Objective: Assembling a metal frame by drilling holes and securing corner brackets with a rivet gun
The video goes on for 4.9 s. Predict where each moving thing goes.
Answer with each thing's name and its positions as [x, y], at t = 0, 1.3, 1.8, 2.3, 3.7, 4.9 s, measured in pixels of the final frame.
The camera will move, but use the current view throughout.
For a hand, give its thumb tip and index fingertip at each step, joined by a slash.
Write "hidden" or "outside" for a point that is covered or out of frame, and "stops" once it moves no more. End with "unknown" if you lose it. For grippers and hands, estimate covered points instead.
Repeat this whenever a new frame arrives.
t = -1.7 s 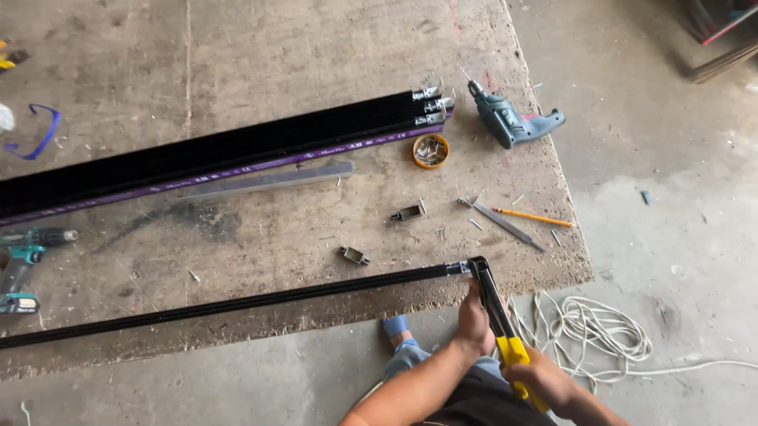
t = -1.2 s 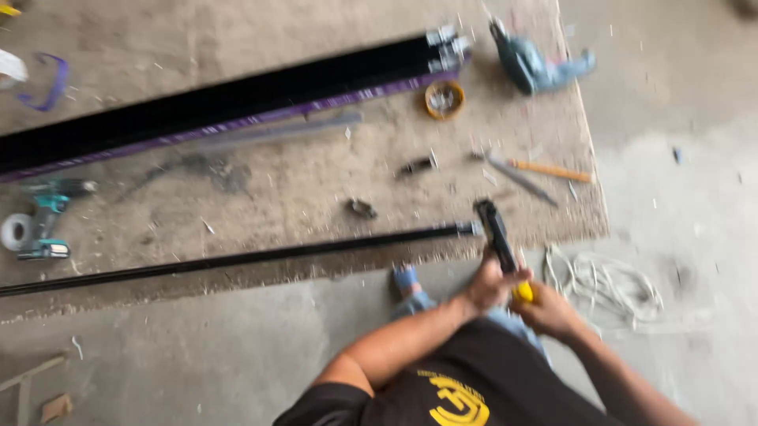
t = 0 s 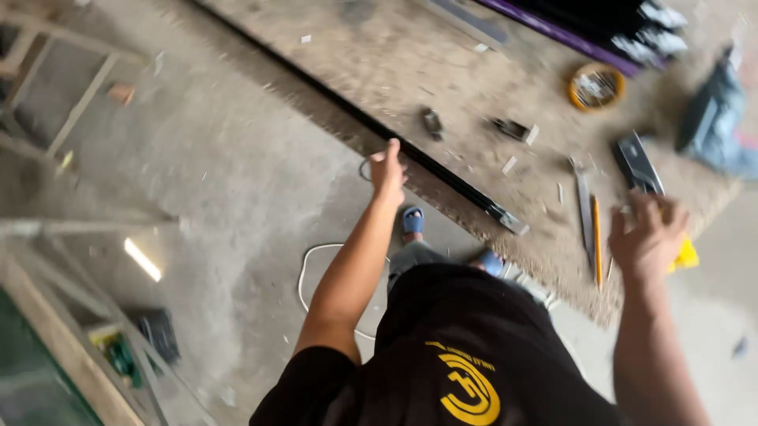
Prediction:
long black aluminium bar: [349, 109] hidden [325, 100] [322, 79] [389, 95] [407, 100]
short black profile offcut: [513, 129] [513, 129] [513, 129] [513, 129] [513, 129] [563, 225]
right hand: [622, 206]/[632, 193] [376, 215]/[377, 170] unknown

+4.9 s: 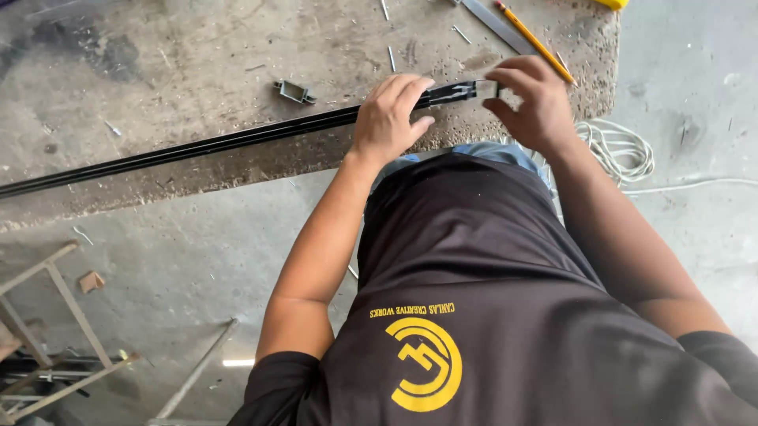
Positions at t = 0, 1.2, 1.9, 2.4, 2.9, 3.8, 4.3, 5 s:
long black aluminium bar: [237, 140] [249, 143] [255, 139] [261, 137] [263, 135] [268, 133] [266, 135] [253, 136]
orange pencil: [535, 43] [535, 43] [535, 43] [535, 43] [535, 43] [531, 41] [526, 58] [469, 86]
short black profile offcut: [486, 89] [456, 94] stops
left hand: [430, 120]/[427, 83] [439, 107]/[438, 88] [436, 98]/[437, 89] [436, 98]/[439, 91] [460, 107]/[459, 74] [458, 98]/[460, 79] [458, 96]/[460, 79] [457, 101]/[454, 79]
right hand: [483, 100]/[490, 74] [463, 100]/[469, 79] [465, 100]/[472, 83] [466, 105]/[473, 75] [463, 97]/[470, 77] [556, 53]/[549, 52] [502, 75]/[501, 69] [476, 81]/[478, 90]

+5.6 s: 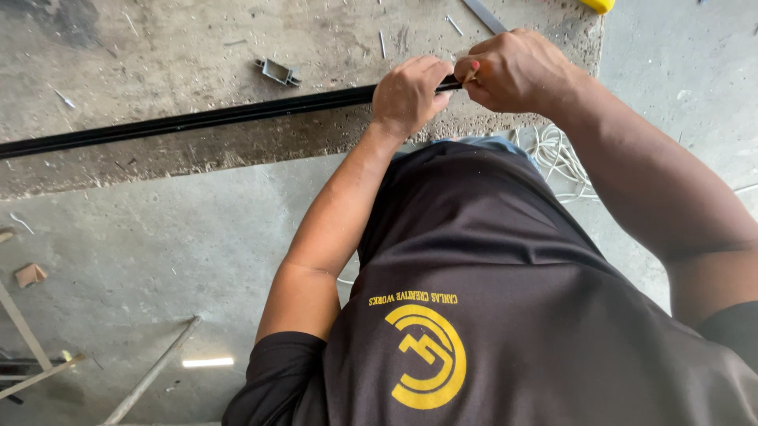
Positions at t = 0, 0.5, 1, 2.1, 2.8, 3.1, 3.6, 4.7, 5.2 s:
long black aluminium bar: [231, 115] [195, 124] [203, 126] [217, 127] [228, 120] [235, 119] [247, 115] stops
orange pencil: [471, 72] [468, 83] outside [570, 34] stops
short black profile offcut: [449, 83] [446, 85] [445, 72] [366, 7] stops
silver corner bracket: hidden outside outside [444, 12] [452, 87] stops
left hand: [448, 91]/[449, 70] [446, 93]/[449, 73] [452, 74]/[446, 60] [436, 49]/[421, 3] [445, 94]/[443, 79] [445, 87]/[446, 85] stops
right hand: [468, 70]/[468, 81] [467, 81]/[468, 88] [546, 19]/[548, 16] [444, 38]/[451, 38] [461, 92]/[473, 60] [461, 96]/[473, 59] [465, 90]/[475, 58] [463, 91]/[473, 65] [475, 97]/[488, 55]

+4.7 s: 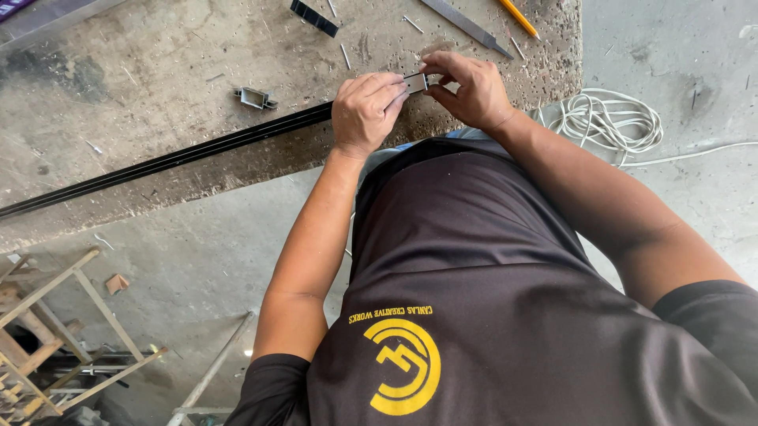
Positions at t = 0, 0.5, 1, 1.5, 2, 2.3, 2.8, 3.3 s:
left hand: [407, 90]/[406, 88] [407, 90]/[406, 90] [406, 89]/[404, 91] [405, 87]/[404, 90] [403, 88]/[404, 91] [402, 89]/[402, 95] [397, 89]/[397, 93] [395, 110]/[397, 126]
right hand: [422, 88]/[425, 62] [436, 92]/[438, 49] [425, 94]/[424, 67] [422, 87]/[421, 70] [421, 93]/[421, 68] [425, 42]/[424, 39] [403, 73]/[413, 65] [406, 88]/[408, 74]

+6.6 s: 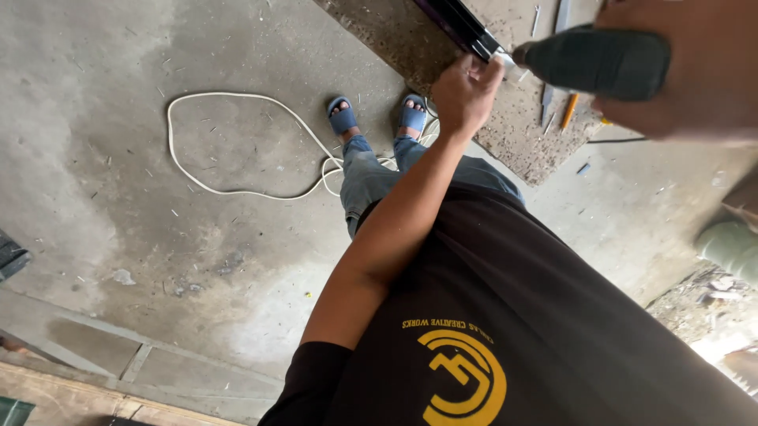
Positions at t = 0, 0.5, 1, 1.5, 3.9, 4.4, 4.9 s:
yellow-handled rivet gun: [619, 5] [619, 5] [619, 5] [619, 5] [643, 16] [484, 250] [527, 229]
long black aluminium bar: [456, 21] [447, 22] [452, 26] [457, 27] outside stops
silver corner bracket: [502, 58] [498, 68] [498, 69] [502, 66] [526, 49] stops
grey-blue corded drill: [598, 64] [581, 67] [584, 72] [583, 74] hidden hidden hidden
right hand: [591, 107]/[593, 44] [592, 107]/[584, 45] [593, 109]/[586, 46] [594, 113]/[582, 51] [611, 44]/[668, 6] [464, 275]/[461, 279] [497, 264]/[496, 261]

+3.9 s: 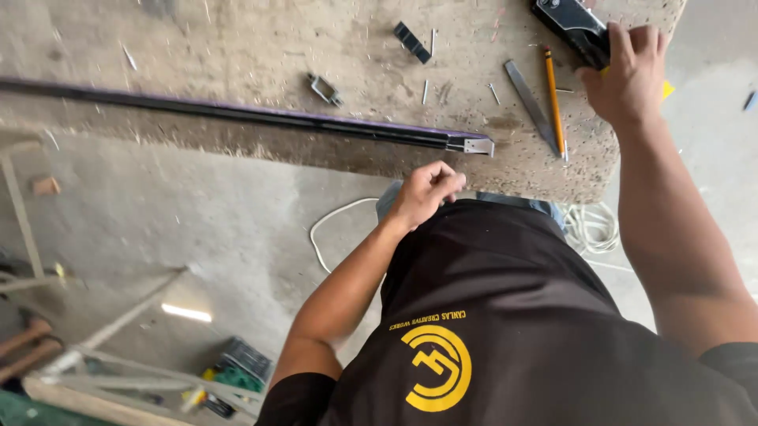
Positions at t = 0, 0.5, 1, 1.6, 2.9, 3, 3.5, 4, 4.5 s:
yellow-handled rivet gun: [592, 41] [588, 283] [610, 255] [623, 215] [583, 219] [571, 225] [486, 223] [478, 215] [473, 213]
long black aluminium bar: [243, 114] [243, 114] [243, 114] [243, 114] [243, 114] [274, 124] [282, 123] [277, 121] [259, 120]
silver corner bracket: [478, 147] [478, 147] [478, 147] [478, 147] [478, 147] [478, 147] [462, 144] [459, 145] [448, 144]
right hand: [580, 74]/[608, 25] [576, 316]/[579, 319] [592, 302]/[594, 297] [585, 242]/[588, 234] [551, 296]/[555, 226] [548, 301]/[548, 237] [484, 283]/[475, 229] [477, 272]/[472, 223] [462, 263]/[465, 218]

